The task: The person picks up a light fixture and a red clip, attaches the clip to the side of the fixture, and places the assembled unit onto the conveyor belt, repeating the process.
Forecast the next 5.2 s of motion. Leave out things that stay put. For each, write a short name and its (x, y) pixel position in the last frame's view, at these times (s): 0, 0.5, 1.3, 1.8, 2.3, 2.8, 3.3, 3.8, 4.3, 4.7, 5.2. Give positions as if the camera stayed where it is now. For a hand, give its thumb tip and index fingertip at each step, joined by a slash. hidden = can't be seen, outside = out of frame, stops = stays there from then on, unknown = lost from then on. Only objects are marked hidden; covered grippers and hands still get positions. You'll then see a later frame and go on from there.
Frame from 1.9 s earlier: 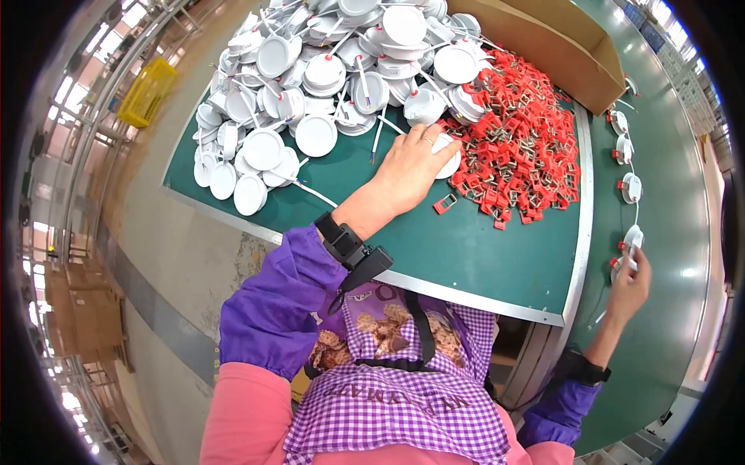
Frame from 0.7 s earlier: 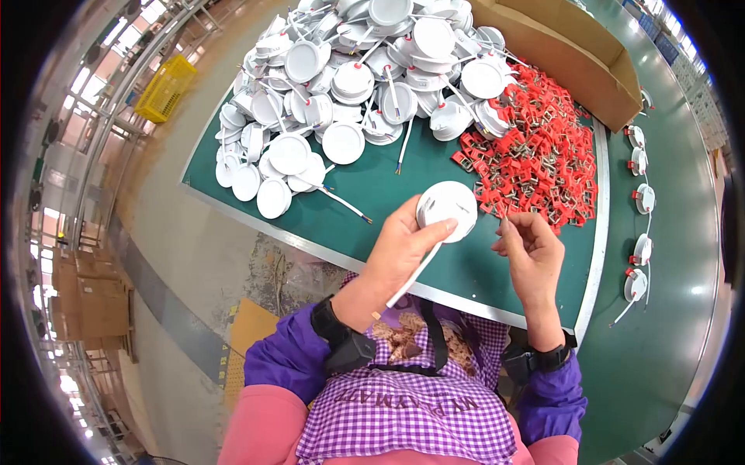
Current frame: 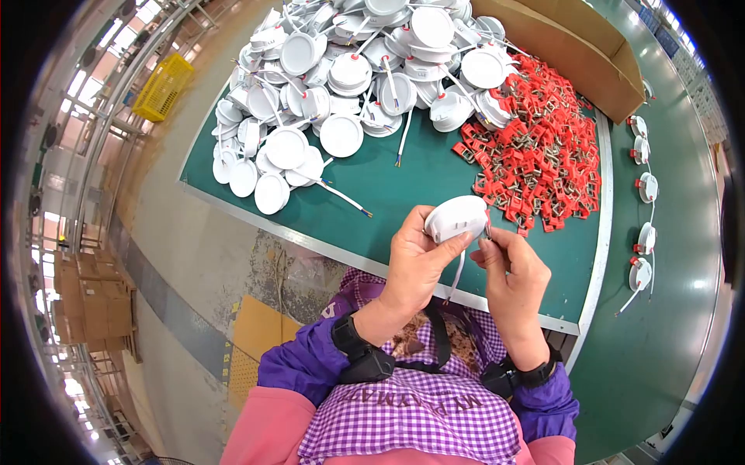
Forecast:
white round light fixture: (456, 221) (453, 230) (447, 236) (441, 245) (419, 252) (436, 259) (414, 268) (409, 280) (417, 289) (433, 284) (580, 251)
red spring clip: (488, 221) (488, 225) (481, 238) (477, 242) hidden hidden hidden hidden hidden hidden hidden
red spring clip: hidden hidden hidden hidden (499, 201) (486, 220) (467, 238) (470, 249) (480, 254) (500, 249) (604, 227)
left hand: (465, 232)/(451, 212) (468, 243)/(456, 223) (457, 255)/(456, 229) (454, 256)/(452, 230) (438, 260)/(438, 238) (456, 261)/(455, 245) (464, 262)/(458, 249) (463, 275)/(458, 261) (477, 288)/(470, 268) (495, 284)/(472, 267) (431, 198)/(422, 171)
right hand: (486, 241)/(490, 234) (485, 243)/(490, 241) (477, 253)/(489, 228) (477, 250)/(484, 228) (501, 204)/(511, 198) (489, 232)/(497, 224) (483, 260)/(477, 244) (488, 270)/(478, 261) (486, 273)/(493, 256) (499, 270)/(502, 248) (605, 244)/(600, 236)

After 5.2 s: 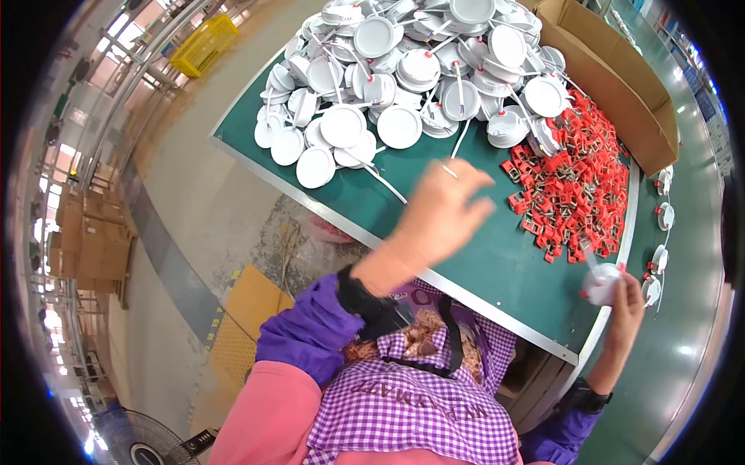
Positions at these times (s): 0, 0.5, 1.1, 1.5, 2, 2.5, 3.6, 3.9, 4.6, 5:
white round light fixture: (603, 284) (643, 290) (652, 267) stops
white round light fixture: (342, 126) (354, 120) (453, 187) (499, 242) (518, 251) (517, 248) (508, 258) (505, 253) (518, 260) (518, 263)
red spring clip: hidden hidden (569, 236) (574, 240) (560, 254) (558, 246) (524, 273) (513, 281) hidden hidden
red spring clip: hidden hidden hidden hidden hidden hidden (559, 250) (572, 248) (531, 255) (541, 259)
left hand: (485, 207)/(482, 180) (375, 128)/(345, 99) (422, 171)/(454, 154) (492, 236)/(496, 207) (516, 253)/(514, 232) (519, 260)/(516, 233) (495, 269)/(499, 241) (495, 257)/(498, 231) (516, 276)/(519, 254) (516, 283)/(522, 261)
right hand: (619, 284)/(616, 276) (631, 283)/(639, 276) (563, 238)/(565, 232) (570, 248)/(570, 242) (546, 259)/(549, 257) (536, 268)/(540, 261) (559, 256)/(564, 252) (566, 257)/(572, 256) (534, 277)/(536, 267) (537, 281)/(546, 260)

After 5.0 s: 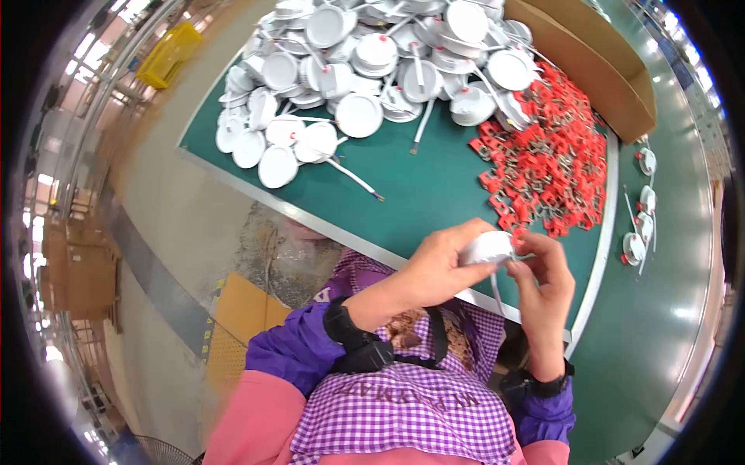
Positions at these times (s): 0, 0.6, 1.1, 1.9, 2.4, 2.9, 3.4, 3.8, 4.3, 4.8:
white round light fixture: (488, 250) (550, 265) (635, 286) (646, 271) stops
white round light fixture: (359, 115) (359, 115) (360, 112) (426, 181) (475, 230) (484, 230) (490, 236) (476, 259) (475, 259) (461, 246)
red spring clip: hidden (520, 267) (565, 269) (637, 271) stops
red spring clip: (518, 239) (581, 253) hidden hidden hidden hidden hidden hidden hidden hidden
red spring clip: hidden hidden hidden (539, 225) (535, 223) (510, 229) (511, 230) (497, 257) (497, 260) (482, 259)
left hand: (493, 267)/(498, 243) (504, 247)/(506, 212) (384, 134)/(363, 97) (440, 189)/(424, 156) (470, 238)/(468, 203) (490, 246)/(484, 217) (490, 251)/(490, 226) (473, 274)/(477, 252) (470, 277)/(474, 249) (452, 252)/(456, 220)
right hand: (516, 263)/(524, 240) (576, 271)/(580, 249) (628, 275)/(634, 269) (529, 231)/(537, 224) (532, 233)/(537, 233) (512, 242)/(519, 235) (510, 250)/(514, 245) (487, 275)/(502, 248) (501, 266)/(511, 244) (514, 235)/(531, 230)

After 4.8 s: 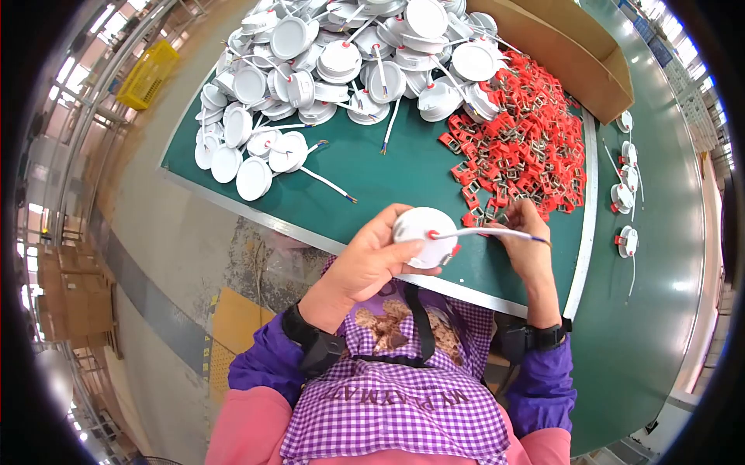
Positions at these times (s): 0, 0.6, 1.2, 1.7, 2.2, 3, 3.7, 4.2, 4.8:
white round light fixture: (425, 237) (438, 243) (409, 255) (485, 267) (624, 257) (619, 222) stops
white round light fixture: (254, 178) (254, 178) (254, 178) (254, 178) (260, 173) (293, 155) (421, 213) (433, 218) (430, 219)
white round light fixture: (287, 151) (287, 151) (287, 151) (287, 151) (287, 151) (351, 147) (350, 129) stops
red spring clip: (503, 217) (472, 232) (479, 234) (524, 248) hidden hidden hidden hidden hidden
red spring clip: hidden hidden hidden hidden hidden (485, 226) (454, 208) stops
left hand: (424, 246)/(426, 214) (464, 256)/(461, 233) (462, 262)/(467, 239) (467, 270)/(471, 234) (277, 185)/(263, 156) (305, 164)/(290, 140) (423, 220)/(418, 199) (440, 234)/(434, 210) (440, 234)/(434, 208)
right hand: (492, 225)/(509, 218) (481, 250)/(484, 241) (485, 260)/(489, 241) (528, 264)/(530, 241) (635, 253)/(642, 247) (485, 227)/(495, 224) (459, 225)/(465, 216) (464, 234)/(466, 225) (466, 234)/(468, 226)

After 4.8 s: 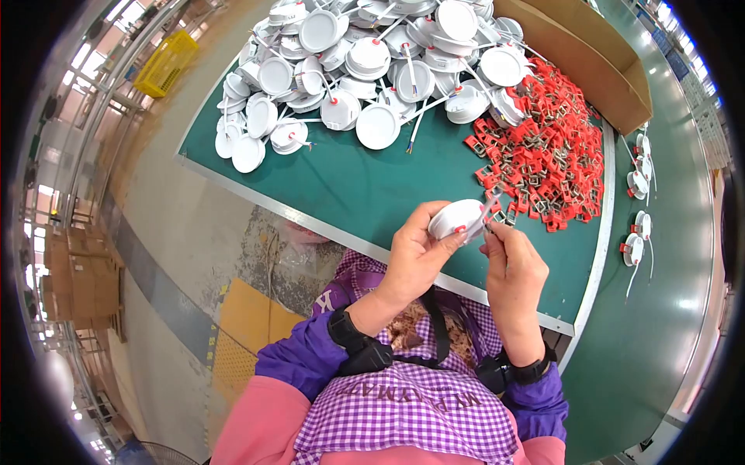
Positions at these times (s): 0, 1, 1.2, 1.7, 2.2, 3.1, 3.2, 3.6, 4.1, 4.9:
white round light fixture: (456, 221) (465, 228) (466, 234) (472, 262) (450, 235) (484, 237) (484, 237) (484, 235) (500, 255) (638, 273)
white round light fixture: (377, 126) (377, 126) (377, 126) (377, 126) (377, 126) (377, 126) (377, 126) (377, 126) (377, 126) (394, 129)
red spring clip: (484, 213) (491, 221) (493, 226) (497, 257) hidden hidden hidden hidden hidden hidden
red spring clip: hidden hidden hidden (507, 233) (506, 232) (502, 227) (503, 227) (505, 225) (528, 239) hidden
left hand: (464, 236)/(460, 209) (467, 243)/(468, 218) (467, 249)/(467, 223) (472, 275)/(476, 251) (439, 247)/(441, 221) (487, 248)/(485, 222) (488, 247)/(487, 222) (487, 247)/(491, 218) (508, 269)/(515, 241) (402, 149)/(396, 107)
right hand: (490, 237)/(493, 230) (486, 245)/(491, 238) (492, 246)/(499, 238) (489, 272)/(499, 246) (513, 227)/(517, 219) (516, 248)/(514, 235) (512, 251)/(511, 238) (509, 251)/(510, 238) (524, 263)/(529, 231) (590, 259)/(590, 246)

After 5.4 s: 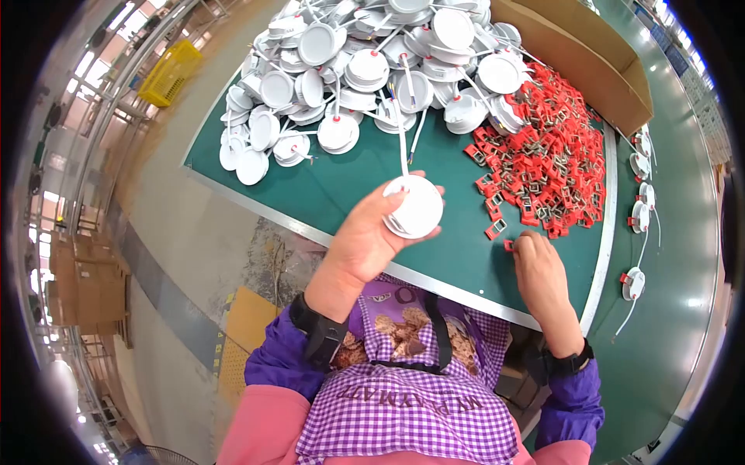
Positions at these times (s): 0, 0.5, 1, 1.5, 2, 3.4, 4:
white round light fixture: (412, 207) (457, 233) (467, 240) (464, 249) (459, 269) (477, 246) (498, 261)
red spring clip: (510, 245) (487, 225) (492, 227) (493, 237) (488, 260) hidden hidden
red spring clip: hidden hidden hidden hidden hidden (501, 237) (526, 250)
left hand: (400, 194)/(420, 175) (468, 245)/(462, 218) (476, 252)/(473, 225) (472, 267)/(471, 242) (467, 282)/(468, 257) (485, 261)/(485, 235) (500, 284)/(505, 258)
right hand: (519, 255)/(519, 248) (497, 236)/(502, 230) (494, 254)/(498, 243) (496, 257)/(501, 249) (486, 275)/(495, 250) (503, 260)/(507, 250) (519, 273)/(528, 242)

